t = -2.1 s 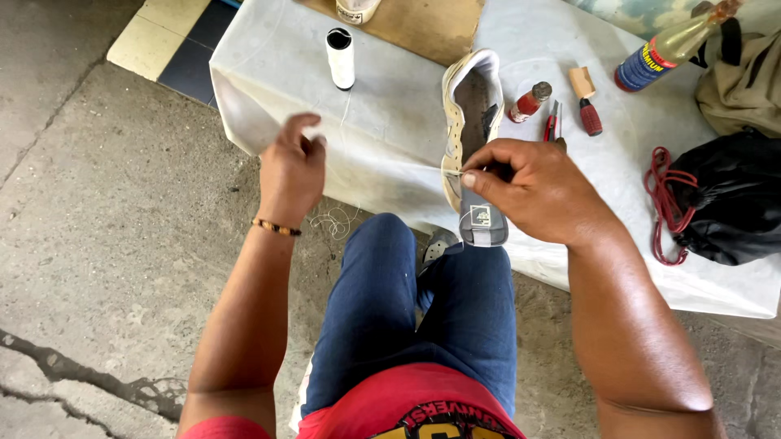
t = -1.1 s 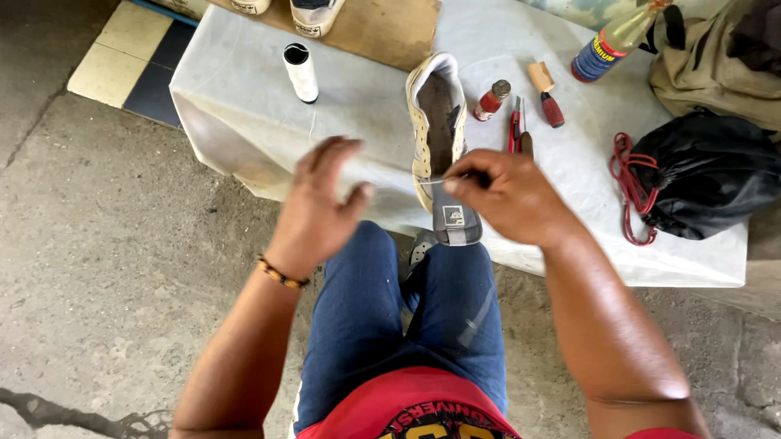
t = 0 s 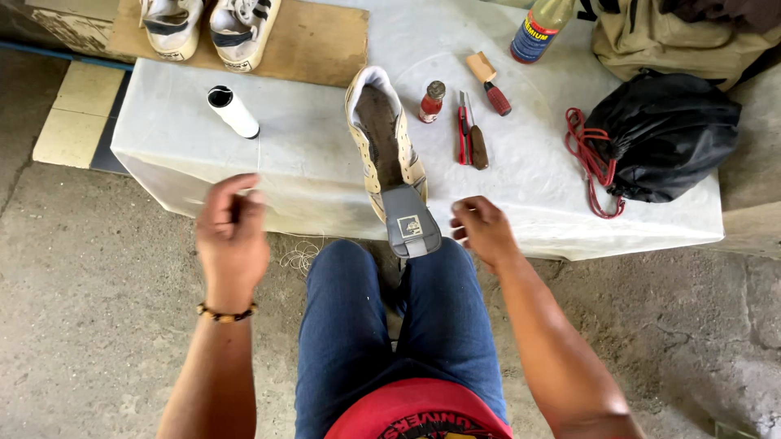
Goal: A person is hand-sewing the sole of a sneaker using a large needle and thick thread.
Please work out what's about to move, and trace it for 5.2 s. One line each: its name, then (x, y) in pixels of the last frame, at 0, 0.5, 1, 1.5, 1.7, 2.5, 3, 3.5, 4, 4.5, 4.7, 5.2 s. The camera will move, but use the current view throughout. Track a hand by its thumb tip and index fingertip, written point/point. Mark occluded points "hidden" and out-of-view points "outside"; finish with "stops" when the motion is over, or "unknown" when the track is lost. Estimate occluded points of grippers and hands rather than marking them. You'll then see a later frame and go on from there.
beige and grey sneaker: (387, 152) (376, 151) (361, 190) (371, 226) (366, 223) (375, 199) (371, 197) (369, 198) (371, 220) (399, 273) (397, 293) (396, 301)
small red bottle: (432, 101) (432, 101) (432, 101) (432, 101) (432, 101) (494, 65) (535, 62) (528, 74) stops
brown-handled sewing awl: (477, 143) (477, 143) (477, 143) (477, 143) (477, 143) (477, 143) (477, 143) (477, 143) (482, 132) (437, 235) (431, 273) (447, 307)
left hand: (254, 198)/(256, 177) (406, 146)/(370, 127) (368, 184)/(370, 165) (357, 241)/(361, 216) (355, 237)/(360, 207) (361, 219)/(367, 192) (351, 215)/(353, 184) (351, 202)/(355, 185) (366, 229)/(367, 207) (394, 282)/(396, 260) (398, 299)/(399, 280) (394, 312)/(394, 296)
right hand: (454, 208)/(455, 209) (396, 198)/(405, 209) (424, 203)/(419, 192) (480, 164)/(463, 162) (479, 144)/(476, 132) (482, 75)/(488, 73) (516, 70)/(528, 67) (503, 107)/(491, 103) (479, 128)/(478, 130) (444, 248)/(428, 235) (425, 287)/(422, 267) (446, 312)/(429, 287)

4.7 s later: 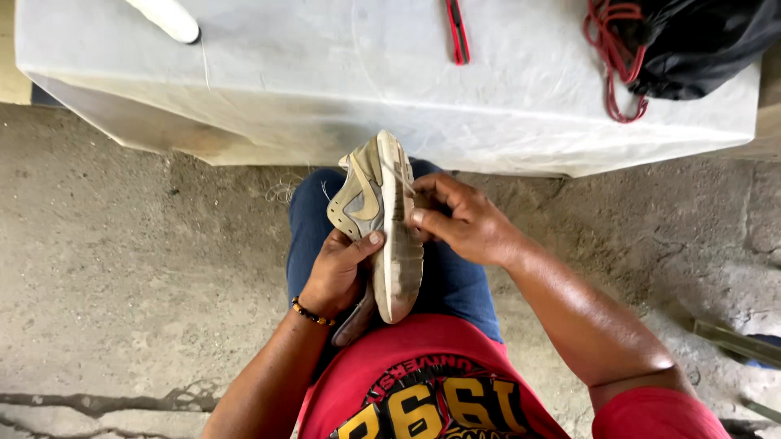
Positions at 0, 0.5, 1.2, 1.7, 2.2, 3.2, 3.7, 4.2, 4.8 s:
brown-handled sewing awl: (421, 198) (440, 233) (439, 239) (438, 237) (432, 230) (427, 224) stops
length of white thread: (286, 191) (286, 191) (286, 191) (286, 191) (286, 191) (286, 191) (319, 202) (419, 211) (395, 224)
left hand: (386, 229)/(386, 207) (383, 242)/(383, 225) (384, 242)/(386, 229) (386, 239)/(387, 226) (407, 243)/(403, 232) (414, 235)/(408, 224) (354, 228)/(346, 235) (399, 210)/(402, 185) (359, 219)/(372, 236)
right hand: (415, 214)/(410, 191) (439, 239)/(420, 213) (452, 249)/(428, 229) (454, 246)/(427, 229) (464, 237)/(436, 229) (444, 226)/(424, 227) (430, 219)/(418, 202) (432, 213)/(426, 217) (431, 213)/(418, 218)

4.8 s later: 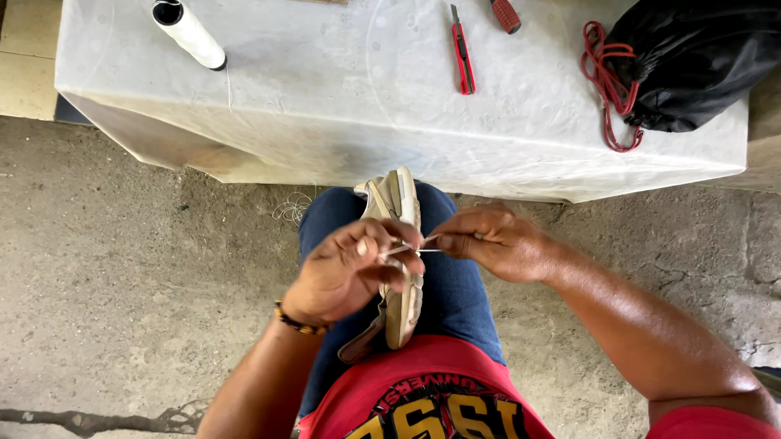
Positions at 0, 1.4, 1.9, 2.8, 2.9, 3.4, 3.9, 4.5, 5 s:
beige and grey sneaker: (399, 259) (417, 255) (411, 255) (398, 258) (397, 256) (395, 257) stops
brown-handled sewing awl: (434, 250) hidden hidden (539, 184) (537, 193) (438, 248) (537, 150) (438, 251) (475, 205)
length of white thread: (403, 248) (293, 208) (446, 237) (448, 222) (453, 227) (448, 207) (446, 218) (456, 212) (438, 228)
left hand: (373, 241)/(384, 257) (407, 278)/(410, 270) (396, 275)/(408, 257) (403, 273)/(405, 246) (402, 272)/(405, 248) (407, 270)/(409, 248) (404, 272)/(406, 248) (408, 278)/(411, 252) (406, 276)/(409, 254)
right hand: (440, 238)/(427, 243) (444, 253)/(463, 263) (440, 259)/(469, 259) (569, 120)/(552, 101) (542, 136)/(538, 108) (429, 247)/(427, 244) (525, 154)/(528, 159) (427, 247)/(420, 238) (467, 206)/(465, 205)

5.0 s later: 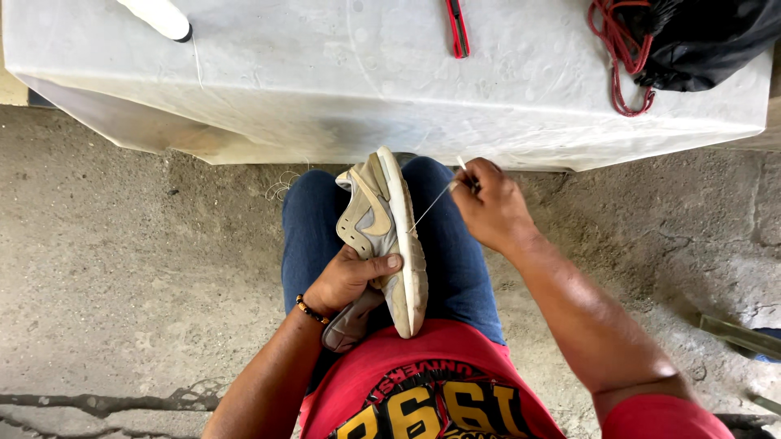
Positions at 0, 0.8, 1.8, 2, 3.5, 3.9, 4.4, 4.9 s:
beige and grey sneaker: (383, 239) (380, 237) (384, 238) (385, 238) (390, 234) (398, 234) stops
brown-handled sewing awl: (471, 180) (427, 240) (431, 247) (427, 246) hidden (445, 234) (454, 239) (452, 240)
left hand: (399, 259)/(402, 235) (388, 250)/(390, 226) (398, 254)/(401, 229) (400, 249)/(402, 224) (411, 259)/(414, 233) (376, 265)/(370, 246) (371, 249)/(375, 246) (412, 255)/(418, 245)
right hand: (463, 182)/(460, 180) (443, 256)/(416, 228) (462, 256)/(434, 246) (460, 248)/(433, 245) (437, 238)/(419, 240) (459, 227)/(439, 229) (464, 238)/(447, 241) (442, 243)/(436, 245)

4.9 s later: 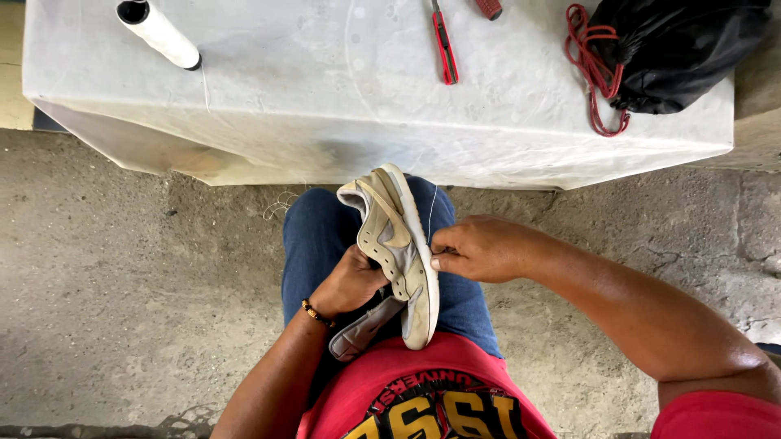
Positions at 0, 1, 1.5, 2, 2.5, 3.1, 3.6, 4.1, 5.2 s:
brown-handled sewing awl: (446, 252) (442, 253) (469, 231) (432, 255) (436, 248) (440, 253) (438, 250) (440, 250) (540, 173)
length of white thread: (432, 207) (429, 215) (431, 242) (315, 241) (426, 219) (425, 252) (424, 250) (427, 246) (447, 207)
left hand: (408, 268)/(413, 257) (394, 273)/(406, 248) (407, 273)/(412, 258) (286, 238)/(280, 260) (347, 235)/(328, 211) (387, 262)/(390, 248) (385, 259)/(388, 249) (385, 257)/(389, 248) (381, 264)/(389, 244)
right hand: (437, 254)/(430, 257) (420, 269)/(440, 267) (452, 225)/(456, 243) (403, 281)/(422, 271) (441, 244)/(429, 240) (446, 254)/(431, 249) (443, 244)/(428, 244) (441, 251)/(429, 245) (542, 125)/(552, 84)

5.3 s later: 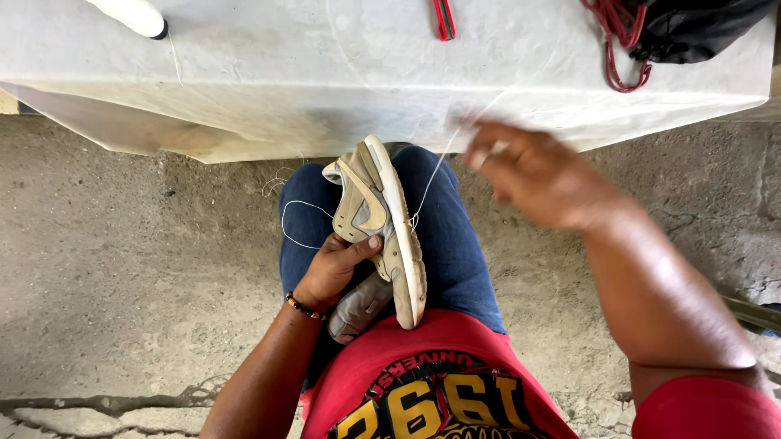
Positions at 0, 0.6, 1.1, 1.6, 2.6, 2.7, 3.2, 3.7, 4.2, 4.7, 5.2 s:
brown-handled sewing awl: (494, 159) (443, 210) (421, 219) (411, 228) (432, 203) (434, 173) (445, 248) (443, 253) (435, 247) (435, 242) (435, 237)
length of white thread: (432, 180) (416, 222) (430, 198) (417, 233) (425, 163) (415, 194) stops
left hand: (377, 241)/(386, 222) (291, 249)/(291, 261) (367, 258)/(374, 244) (327, 238)/(311, 255) (403, 270)/(405, 235) (401, 265)/(401, 227) (394, 252)/(398, 224) (396, 254)/(398, 224) (408, 253)/(411, 228) (410, 253)/(415, 235) (386, 240)/(385, 228)
right hand: (473, 151)/(453, 148) (431, 222)/(423, 217) (395, 253)/(427, 223) (395, 253)/(427, 245) (432, 177)/(408, 172) (429, 179)/(416, 159) (453, 256)/(426, 234) (458, 261)/(431, 243) (472, 253)/(444, 245) (447, 249)/(429, 243) (462, 237)/(440, 231)

